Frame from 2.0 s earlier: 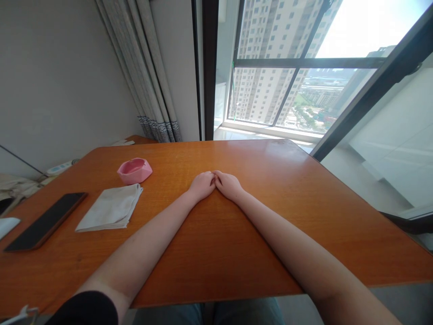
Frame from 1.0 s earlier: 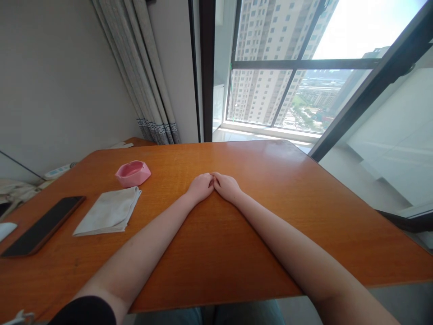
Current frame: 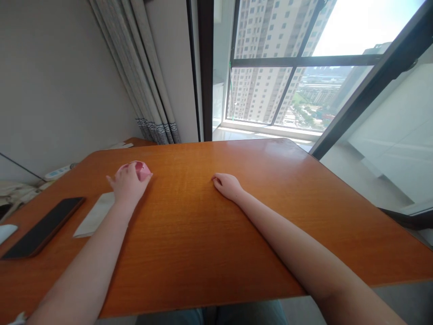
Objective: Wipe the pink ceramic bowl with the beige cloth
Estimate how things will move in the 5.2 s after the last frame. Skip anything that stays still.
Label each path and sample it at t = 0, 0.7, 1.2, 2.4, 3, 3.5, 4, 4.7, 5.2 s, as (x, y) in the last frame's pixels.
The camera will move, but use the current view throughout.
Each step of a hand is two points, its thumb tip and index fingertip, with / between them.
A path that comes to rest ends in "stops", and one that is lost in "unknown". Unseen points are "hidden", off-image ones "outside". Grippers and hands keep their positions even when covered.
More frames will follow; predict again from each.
pink ceramic bowl: (136, 170) (193, 169) (207, 177) (208, 178) (208, 178) (205, 178) (202, 178) (196, 172) (198, 175)
beige cloth: (101, 212) (101, 212) (101, 212) hidden hidden (203, 173) (211, 176) stops
left hand: (150, 175)/(138, 167) (197, 184)/(197, 182) (210, 191)/(212, 188) unknown
right hand: (215, 180)/(211, 181) (218, 171)/(219, 159) (220, 169)/(215, 170) (220, 170)/(215, 170) (221, 167)/(217, 164) (213, 164)/(203, 169) (215, 182)/(213, 180) (208, 184)/(205, 186) (211, 183)/(209, 186)

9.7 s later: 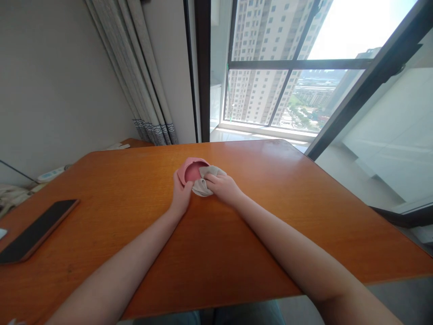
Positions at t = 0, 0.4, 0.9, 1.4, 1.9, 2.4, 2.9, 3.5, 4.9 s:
beige cloth: (208, 179) (212, 178) (212, 178) (212, 178) (210, 179) (211, 179) (210, 179) (210, 182) (215, 171)
right hand: (209, 183)/(208, 185) (210, 181)/(210, 185) (211, 183)/(211, 185) (211, 181)/(211, 184) (212, 183)/(210, 185) (211, 182)/(210, 184) (212, 182)/(209, 183) (213, 185)/(208, 184) (222, 178)/(214, 168)

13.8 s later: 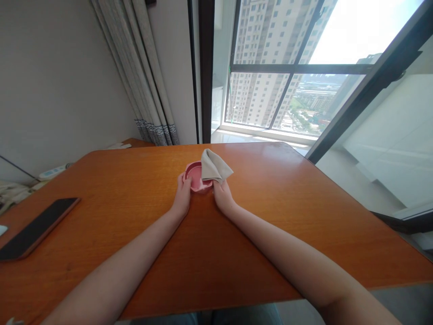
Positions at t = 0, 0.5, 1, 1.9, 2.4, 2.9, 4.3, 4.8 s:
pink ceramic bowl: hidden (202, 183) (205, 181) (195, 177) (194, 178) (196, 180) (197, 179) (212, 178)
beige cloth: (215, 166) (214, 168) (216, 166) (215, 182) (217, 176) (218, 175) (211, 187) (208, 190)
right hand: (213, 176)/(209, 169) (216, 174)/(211, 168) (220, 173)/(215, 165) (209, 178)/(206, 173) (211, 175)/(208, 171) (213, 174)/(209, 170) (215, 176)/(219, 172) (222, 171)/(216, 166)

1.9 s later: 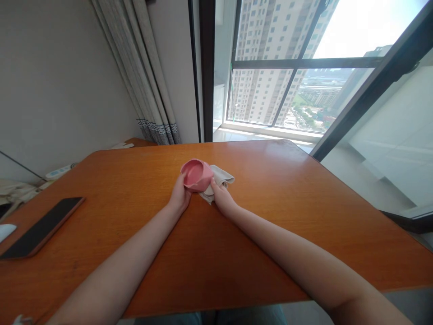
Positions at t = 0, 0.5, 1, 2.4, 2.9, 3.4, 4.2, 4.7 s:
pink ceramic bowl: (197, 176) (196, 177) (198, 179) (199, 178) (214, 177) (265, 164) (270, 165) (273, 166)
beige cloth: (218, 181) (219, 175) (221, 174) (213, 186) (211, 189) stops
left hand: (187, 172)/(192, 168) (188, 173)/(191, 169) (188, 173)/(189, 171) (187, 172)/(189, 168) (195, 172)/(201, 173) (206, 184)/(206, 184) (205, 185)/(207, 186) (214, 199)/(215, 198)
right hand: (211, 176)/(208, 172) (214, 174)/(210, 170) (216, 173)/(211, 169) (217, 174)/(221, 171) (225, 170)/(218, 165) (276, 160)/(271, 158) (283, 164)/(279, 164) (250, 162)/(245, 156)

